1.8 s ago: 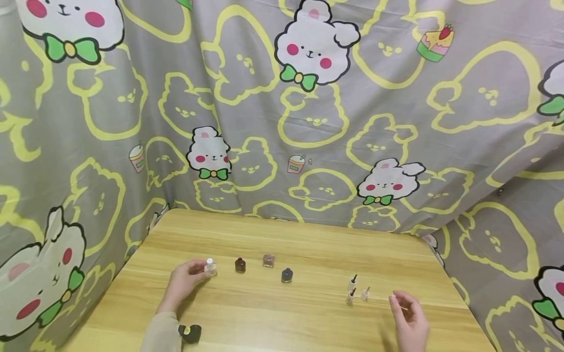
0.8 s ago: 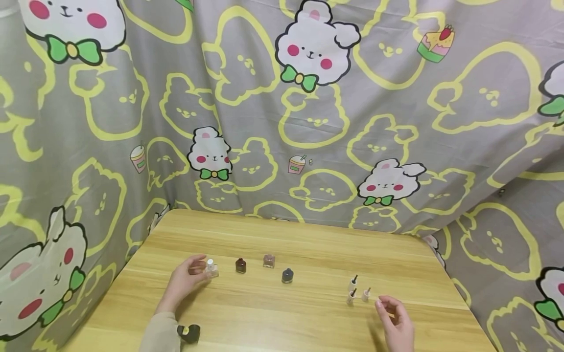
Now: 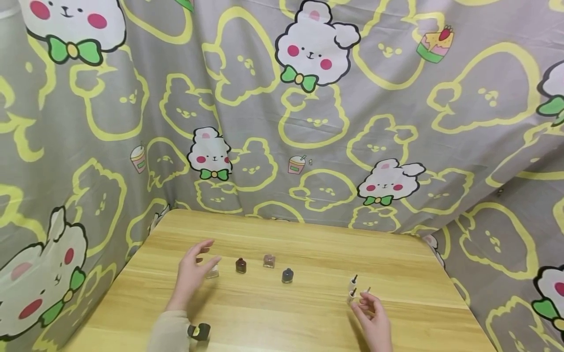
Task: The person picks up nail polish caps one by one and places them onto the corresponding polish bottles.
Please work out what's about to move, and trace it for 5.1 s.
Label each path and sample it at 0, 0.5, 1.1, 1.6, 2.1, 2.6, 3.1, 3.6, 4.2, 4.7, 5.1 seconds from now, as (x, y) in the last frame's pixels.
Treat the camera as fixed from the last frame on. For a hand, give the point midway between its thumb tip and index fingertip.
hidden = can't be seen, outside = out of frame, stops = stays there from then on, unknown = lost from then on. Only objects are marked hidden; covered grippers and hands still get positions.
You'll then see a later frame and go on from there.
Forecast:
dark red nail polish bottle: (241, 266) (241, 266) (241, 266) (240, 264) (245, 268) (244, 269) (246, 270) (254, 271) (267, 272) (274, 277) (278, 280)
white cap with dark red brush: (351, 297) (351, 297) (351, 297) (351, 297) (351, 297) (350, 296) (350, 295) (347, 294) (338, 289) (332, 288) (328, 287)
left hand: (215, 251) (242, 257) (246, 259) (241, 265) (244, 271) (245, 273) (248, 275) (256, 275) (270, 276) (279, 281) (284, 286)
right hand: (358, 301) (354, 301) (353, 303) (353, 303) (351, 303) (352, 302) (350, 300) (346, 295) (337, 292) (331, 290) (328, 290)

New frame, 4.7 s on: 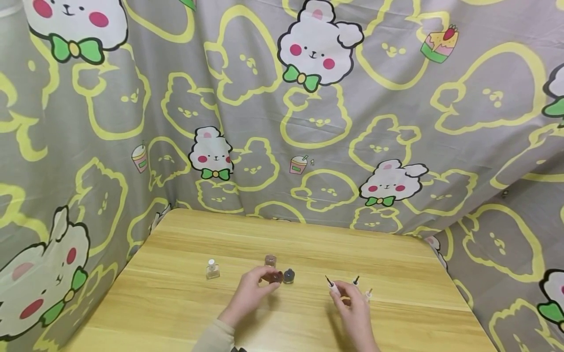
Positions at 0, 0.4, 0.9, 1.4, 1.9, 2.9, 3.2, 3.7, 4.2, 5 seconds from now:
dark red nail polish bottle: (276, 278) (279, 281) (283, 285) (286, 287) (287, 289) (289, 291) (289, 293) (292, 295) stops
white cap with dark red brush: (334, 289) (330, 289) (328, 287) (322, 287) (319, 287) (314, 289) (311, 291) (309, 293) stops
left hand: (280, 281) (285, 287) (290, 291) (291, 292) (292, 294) (293, 296) (294, 297) (296, 299) stops
right hand: (333, 291) (329, 291) (328, 293) (325, 291) (321, 291) (316, 294) (313, 295) (310, 296) (308, 298) (307, 301)

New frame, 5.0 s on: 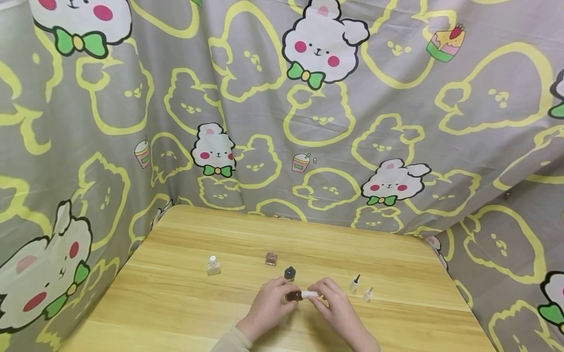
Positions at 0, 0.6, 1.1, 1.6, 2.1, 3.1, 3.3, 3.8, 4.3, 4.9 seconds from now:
right hand: (308, 299) (313, 301) (313, 293) (314, 298) (316, 301) (314, 295) (315, 295) (314, 294) (314, 290) (312, 286)

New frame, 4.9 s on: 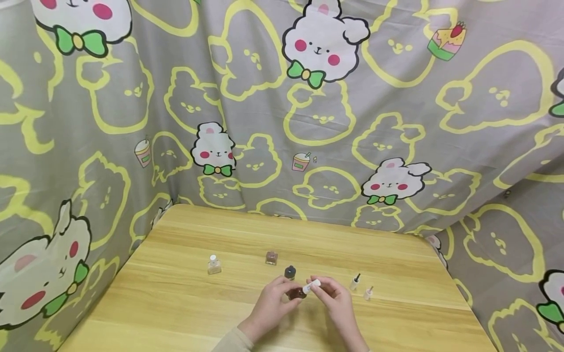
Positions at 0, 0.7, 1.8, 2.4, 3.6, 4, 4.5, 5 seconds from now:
dark red nail polish bottle: (298, 293) (298, 294) (298, 294) (298, 293) (297, 294) (294, 292) (284, 282) (266, 271)
white cap with dark red brush: (311, 286) (311, 286) (311, 287) (311, 286) (310, 286) (308, 285) (295, 274) (273, 262)
left hand: (302, 297) (303, 299) (303, 299) (303, 298) (302, 298) (299, 296) (289, 286) (271, 274)
right hand: (312, 285) (313, 283) (315, 284) (313, 285) (312, 285) (315, 282) (324, 281) (335, 283)

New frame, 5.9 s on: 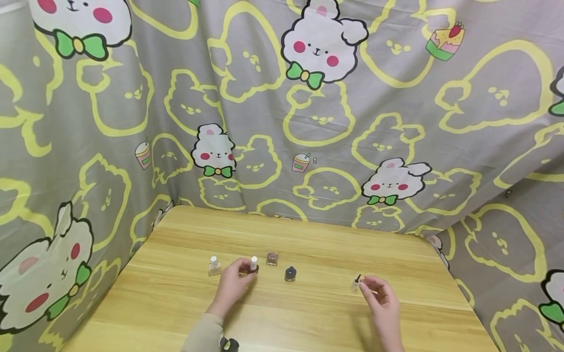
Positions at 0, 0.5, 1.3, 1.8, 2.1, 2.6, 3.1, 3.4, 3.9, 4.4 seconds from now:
dark red nail polish bottle: (252, 270) (249, 271) (242, 272) (235, 275) (232, 275) stops
white cap with dark red brush: (254, 262) (249, 264) (243, 266) (235, 266) (232, 266) stops
left hand: (254, 273) (250, 275) (245, 277) (235, 278) (231, 279) (229, 280) (223, 273) (220, 264) (226, 253) (244, 248)
right hand: (366, 285) (386, 284) (397, 288) stops

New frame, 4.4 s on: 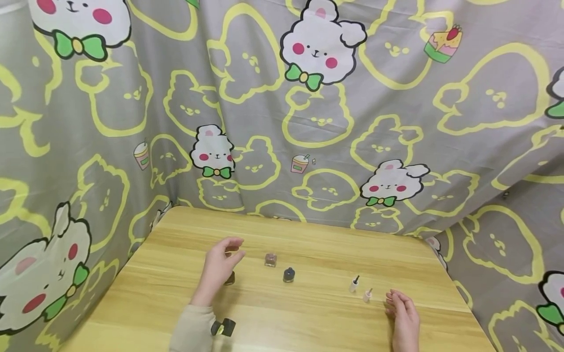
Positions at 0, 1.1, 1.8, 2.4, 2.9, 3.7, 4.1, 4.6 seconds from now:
left hand: (243, 248) (256, 249) (269, 249) (269, 258) (270, 262) (271, 265) (271, 264) (274, 260)
right hand: (395, 293) (374, 295) (373, 296) (370, 298) (369, 297) (369, 298) (370, 297) (366, 296)

